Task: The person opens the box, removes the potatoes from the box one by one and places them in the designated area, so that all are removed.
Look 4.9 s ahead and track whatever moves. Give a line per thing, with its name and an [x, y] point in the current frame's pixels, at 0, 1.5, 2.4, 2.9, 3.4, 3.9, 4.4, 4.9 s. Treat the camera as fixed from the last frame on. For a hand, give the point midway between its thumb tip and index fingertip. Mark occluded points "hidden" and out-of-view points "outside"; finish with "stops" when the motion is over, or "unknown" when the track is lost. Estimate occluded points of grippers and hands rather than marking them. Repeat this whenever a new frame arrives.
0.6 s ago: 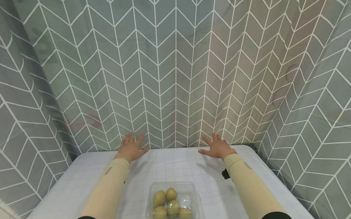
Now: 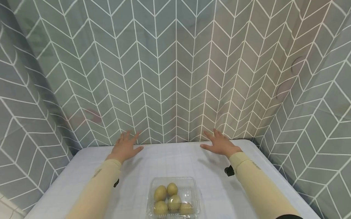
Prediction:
left hand: [138, 140] [144, 157] [143, 173] [145, 183] [149, 194] [150, 199] [153, 203] [151, 203]
right hand: [202, 139] [198, 155] [198, 173] [195, 183] [195, 194] [194, 201] stops

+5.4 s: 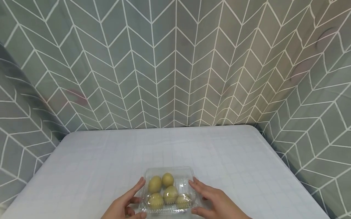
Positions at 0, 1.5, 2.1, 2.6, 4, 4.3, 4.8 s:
clear plastic clamshell box: [169, 191] [169, 188] [169, 188] [170, 188] [170, 176] stops
left hand: [144, 198] [144, 196] [144, 193] [144, 182] [148, 154] [147, 155] [146, 157]
right hand: [190, 198] [190, 197] [192, 193] [193, 180] [190, 148] [189, 150] [188, 156]

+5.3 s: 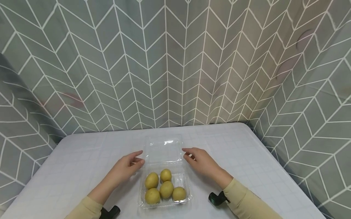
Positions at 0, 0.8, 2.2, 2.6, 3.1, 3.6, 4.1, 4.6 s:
small yellow potato: [179, 194] [179, 194] [179, 194] [179, 193] [179, 191] [177, 187] [180, 178] [185, 169]
left hand: [141, 158] [139, 170] [142, 186] stops
right hand: [182, 154] [183, 159] [176, 196] [178, 201] [176, 197] [174, 192] [177, 180] [182, 172]

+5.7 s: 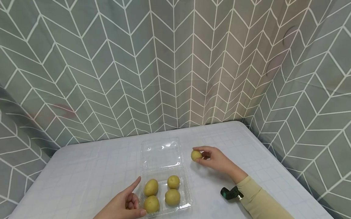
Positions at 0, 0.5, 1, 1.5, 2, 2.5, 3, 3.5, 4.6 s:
small yellow potato: [196, 156] [202, 153] [204, 154] stops
right hand: [194, 157] [200, 154] [202, 154] [202, 155] [201, 155] [201, 155] [201, 155] [201, 155] [201, 148]

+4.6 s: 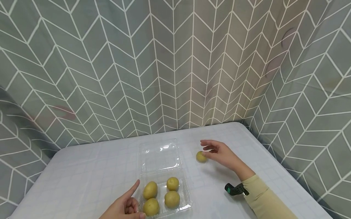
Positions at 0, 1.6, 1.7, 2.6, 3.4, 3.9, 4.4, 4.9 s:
small yellow potato: [173, 184] [173, 184] [173, 184] [173, 184] [172, 184] [170, 185] [167, 188] [167, 187]
right hand: [201, 149] [186, 164] [185, 165] [174, 176] [170, 188] [168, 188] [166, 192] [166, 191]

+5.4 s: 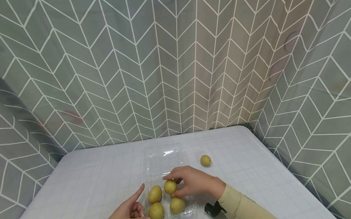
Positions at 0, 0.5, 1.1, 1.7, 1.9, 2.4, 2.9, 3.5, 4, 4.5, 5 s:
small yellow potato: [171, 187] [171, 183] [177, 178] [186, 171] [190, 168] [201, 164] [207, 161] [214, 157] [220, 154] [224, 154] [225, 155]
right hand: [167, 189] [168, 187] [174, 181] [183, 174] [188, 171] [199, 167] [206, 162] [213, 158] [218, 155] [223, 155] [224, 156]

